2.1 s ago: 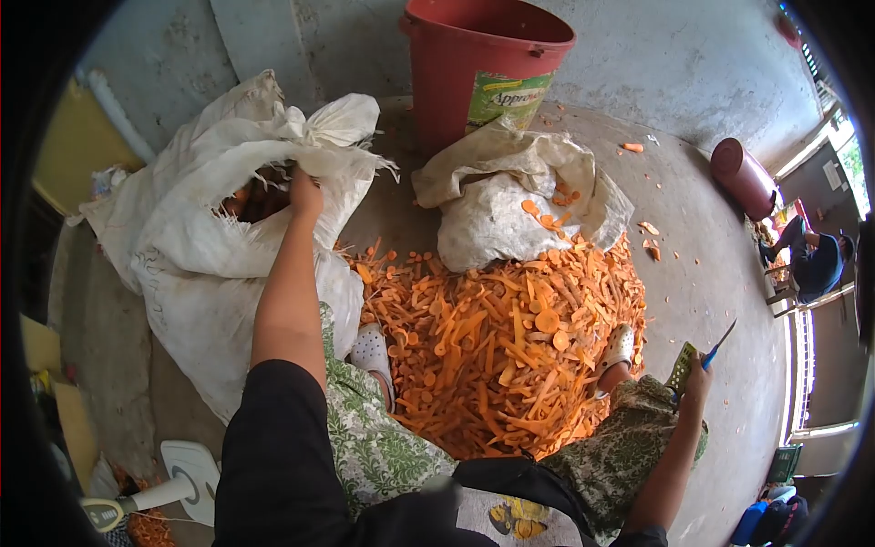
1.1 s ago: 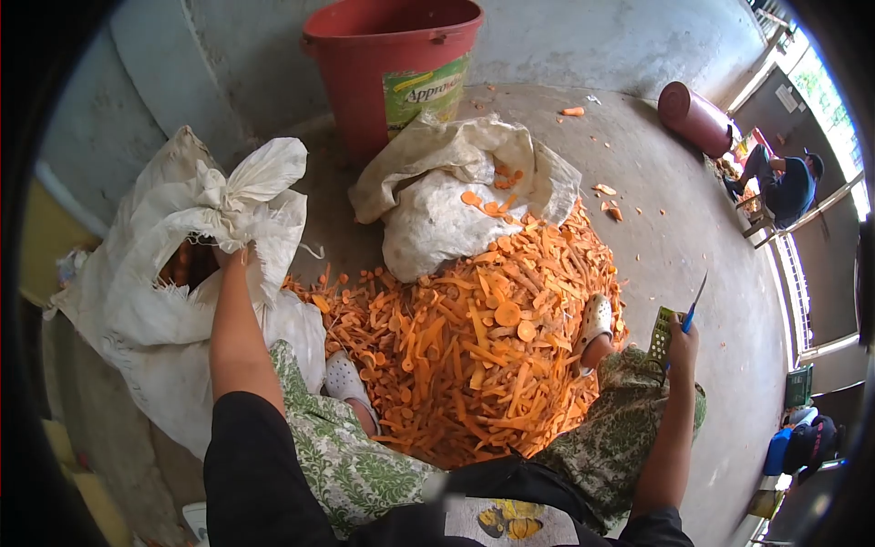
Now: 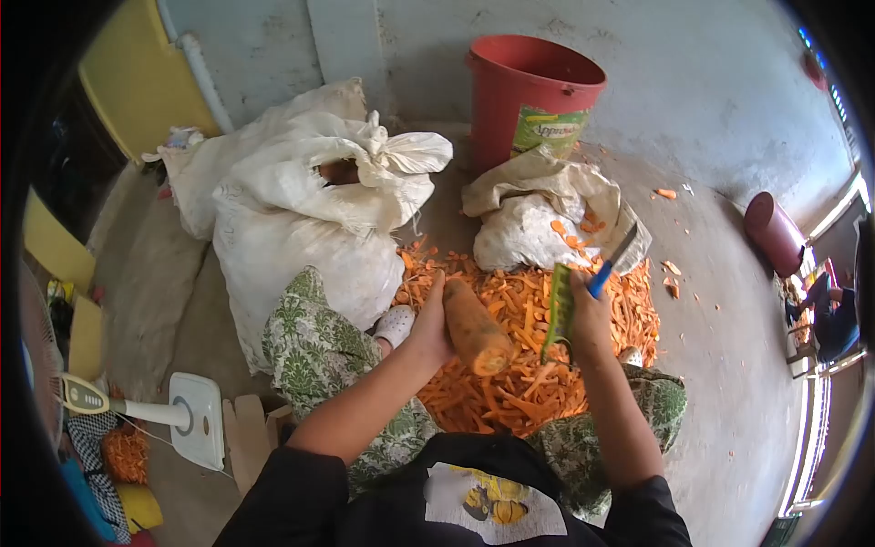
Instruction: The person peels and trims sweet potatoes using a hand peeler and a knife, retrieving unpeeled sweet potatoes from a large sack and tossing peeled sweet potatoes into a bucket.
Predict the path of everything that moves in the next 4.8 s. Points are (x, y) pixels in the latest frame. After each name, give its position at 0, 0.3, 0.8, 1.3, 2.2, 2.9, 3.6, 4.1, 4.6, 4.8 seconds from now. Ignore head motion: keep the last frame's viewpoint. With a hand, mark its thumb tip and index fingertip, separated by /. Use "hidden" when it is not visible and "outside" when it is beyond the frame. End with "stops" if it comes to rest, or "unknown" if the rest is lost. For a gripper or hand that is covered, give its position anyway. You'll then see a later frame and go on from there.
green hand peeler: (559, 309) (531, 316) (535, 306) (520, 328) (591, 292) (586, 296) (573, 303) (593, 300) (522, 324) (521, 325)
blue-handled knife: (608, 267) (577, 277) (578, 272) (556, 300) (621, 284) (619, 287) (612, 296) (625, 294) (560, 306) (550, 302)
thick sweet potato: (474, 328) (498, 359) (503, 331) (502, 345) (520, 372) (511, 355) (509, 351) (519, 369) (497, 356) (500, 369)
left hand: (440, 273)/(471, 289) (487, 314)/(511, 327) (492, 310)/(517, 318) (495, 319)/(520, 326) (520, 338)/(532, 357) (509, 325)/(526, 347) (505, 322)/(526, 340) (513, 338)/(528, 360) (502, 320)/(521, 335) (505, 330)/(520, 346)
right hand: (576, 271)/(565, 281) (548, 284)/(538, 295) (556, 274)/(551, 290) (541, 293)/(540, 307) (611, 280)/(607, 287) (607, 284)/(601, 292) (597, 288)/(586, 292) (616, 289)/(608, 298) (544, 300)/(540, 317) (545, 306)/(544, 313)

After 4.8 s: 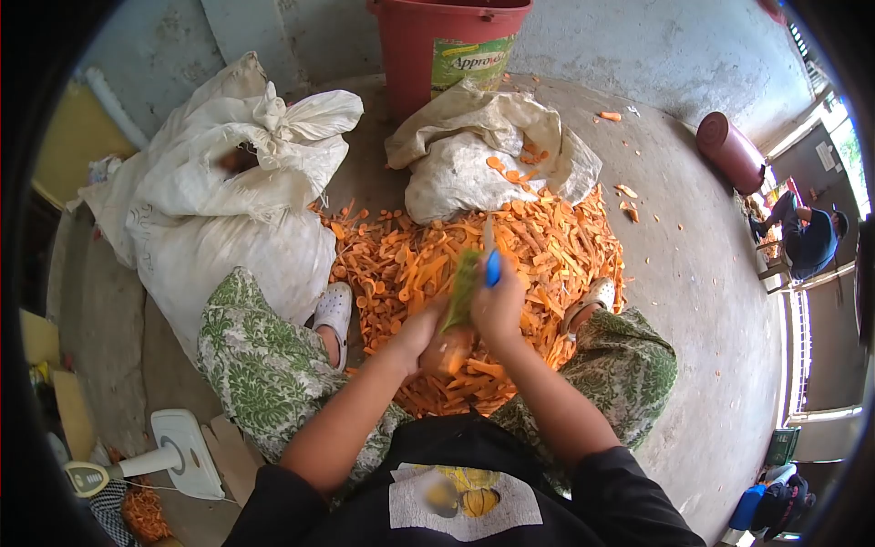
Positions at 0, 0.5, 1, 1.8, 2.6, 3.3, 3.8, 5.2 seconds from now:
green hand peeler: (462, 290) (455, 305) (452, 304) (494, 255) (545, 238) (460, 293) (518, 244) (459, 296)
blue-handled knife: (492, 257) (489, 273) (492, 281) (527, 236) (586, 225) (502, 275) (561, 231) (487, 281)
right hand: (487, 264)/(488, 271) (473, 275)/(477, 281) (474, 267)/(472, 280) (516, 236)/(517, 234) (564, 218)/(555, 219) (480, 263)/(482, 269) (543, 223)/(536, 234) (479, 268)/(484, 267)

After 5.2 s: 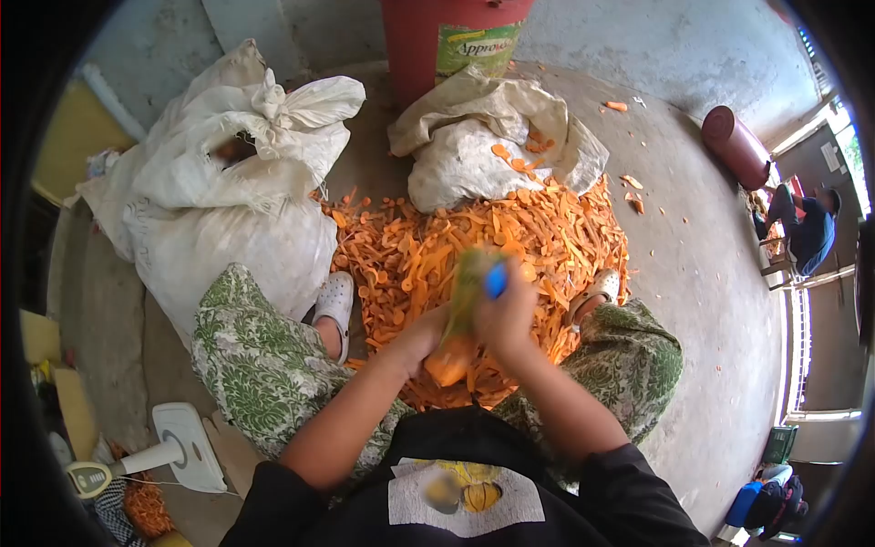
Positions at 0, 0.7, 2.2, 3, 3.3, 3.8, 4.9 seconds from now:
green hand peeler: (466, 291) (582, 229) (487, 338) (477, 320) (487, 316) (481, 343) (445, 366)
blue-handled knife: (496, 276) (621, 219) hidden (478, 275) (474, 270) (450, 300) hidden
thick sweet potato: (451, 349) (476, 370) (462, 319) (440, 320) (437, 299) (432, 297) (450, 294)
left hand: (464, 298)/(479, 310) (484, 341)/(483, 339) (469, 346)/(459, 298) (456, 332)/(433, 299) (442, 331)/(420, 288) (435, 332)/(412, 304) (468, 314)/(442, 268)
right hand: (488, 263)/(492, 261) (609, 212)/(601, 214) (474, 309)/(483, 315) (474, 292)/(486, 310) (491, 290)/(499, 298) (480, 318)/(488, 320) (429, 317)/(417, 298)

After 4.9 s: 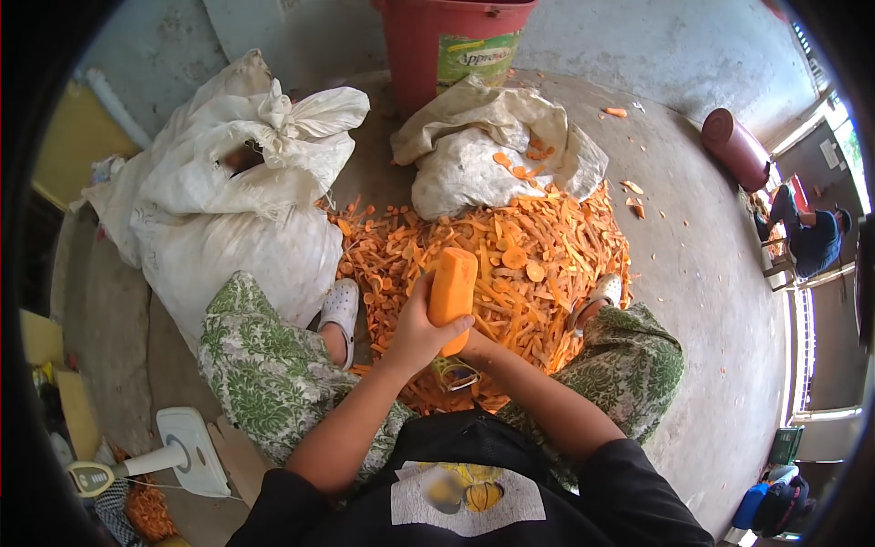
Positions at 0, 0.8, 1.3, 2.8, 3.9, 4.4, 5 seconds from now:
green hand peeler: (448, 369) (491, 306) (507, 345) (554, 330) (563, 308) (548, 301) (536, 297)
blue-handled knife: hidden (503, 248) (473, 308) (536, 278) (574, 262) (551, 258) (540, 259)
thick sweet potato: (453, 298) (449, 307) (448, 294) (440, 344) hidden hidden hidden
left hand: (470, 317)/(445, 273) (461, 346)/(454, 304) (456, 325)/(447, 285) (424, 363)/(434, 330) (245, 180)/(240, 175) (230, 195)/(221, 202) (242, 194)/(234, 191)
right hand: (433, 321)/(421, 303) (485, 268)/(491, 284) (500, 313)/(506, 307) (557, 302)/(561, 311) (571, 279)/(575, 290) (550, 270)/(559, 283) (538, 266)/(548, 277)

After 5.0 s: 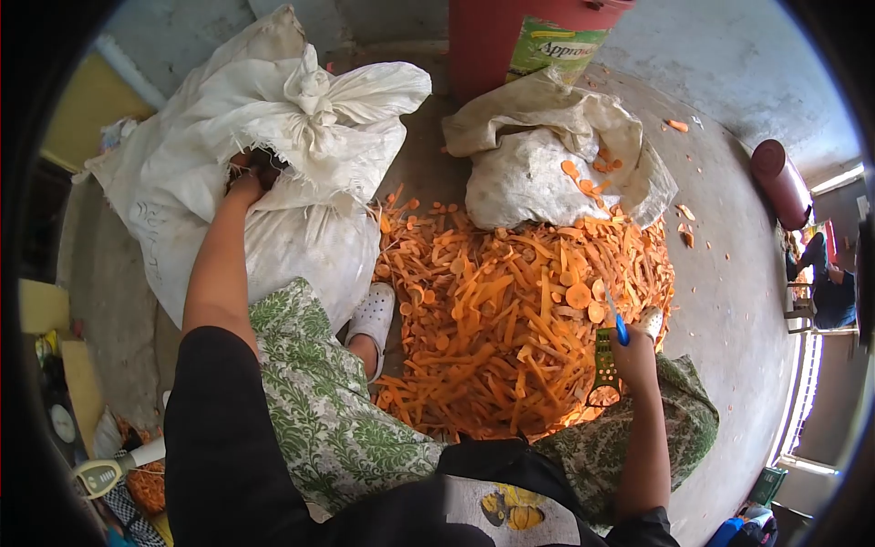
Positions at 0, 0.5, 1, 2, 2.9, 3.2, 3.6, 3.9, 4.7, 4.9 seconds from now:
green hand peeler: (606, 362) (601, 357) (602, 359) (634, 371) (588, 367) (576, 373) (572, 379) (571, 385) (582, 383) (564, 383)
blue-handled knife: (618, 321) (614, 314) (614, 316) (699, 344) (651, 338) (643, 340) (634, 343) (629, 350) (645, 355) (613, 350)
tapered sweet potato: hidden hidden hidden (493, 415) (539, 383) (543, 391) (543, 391) (540, 393) (538, 392) (538, 409)
left hand: (266, 179)/(257, 174) (270, 159)/(258, 146) (248, 151)/(248, 144) (493, 356)/(527, 374) (533, 352)/(559, 361) (544, 362)/(567, 368) (544, 365)/(568, 373) (541, 366)/(567, 375) (546, 364)/(564, 376) (549, 371)/(565, 387)
right hand: (615, 331)/(621, 342) (611, 328)/(616, 339) (611, 329)/(617, 339) (658, 346)/(645, 350) (620, 336)/(607, 365) (610, 341)/(597, 367) (607, 346)/(594, 371) (605, 352)/(592, 373) (623, 349)/(605, 370) (604, 347)/(593, 356)

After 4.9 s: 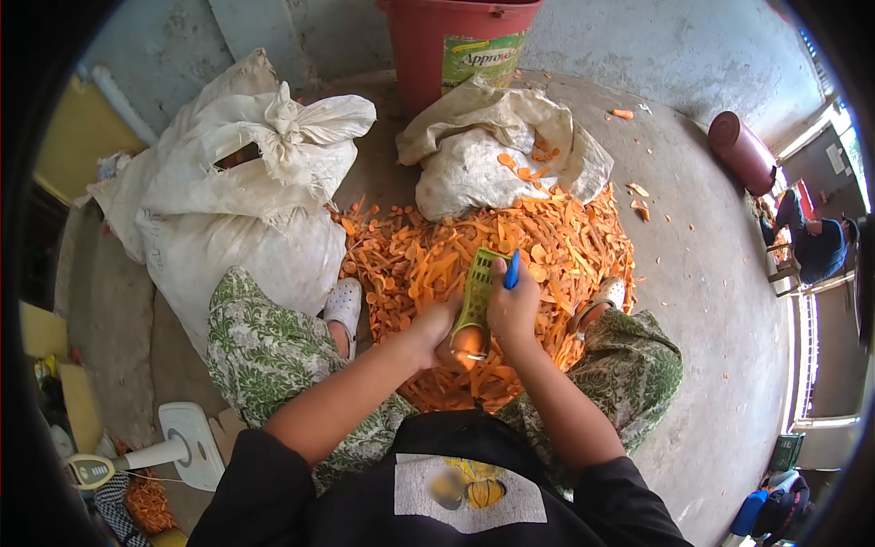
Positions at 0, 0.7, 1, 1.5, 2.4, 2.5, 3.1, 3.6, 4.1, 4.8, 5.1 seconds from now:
green hand peeler: (476, 297) (471, 301) (569, 250) (525, 261) (565, 245) (524, 265) (547, 252) (552, 249) (467, 304) stops
blue-handled knife: (514, 263) (513, 269) (607, 246) (560, 245) (606, 243) (579, 245) (598, 242) (587, 239) (506, 277) (506, 285) (514, 290)
left hand: (465, 294)/(486, 310) (463, 297)/(484, 310) (470, 303)/(484, 335) (473, 319)/(484, 348) (463, 307)/(481, 334) (461, 301)/(481, 328) (461, 301)/(480, 331) (464, 317)/(477, 347) (455, 303)/(477, 319) stops
right hand: (502, 258)/(500, 273) (494, 265)/(491, 277) (593, 238)/(583, 249) (547, 242)/(544, 254) (592, 233)/(580, 246) (551, 241)/(540, 257) (574, 238)/(560, 251) (578, 233)/(570, 245) (487, 277)/(493, 277) (487, 272)/(489, 284) (495, 272)/(495, 284)

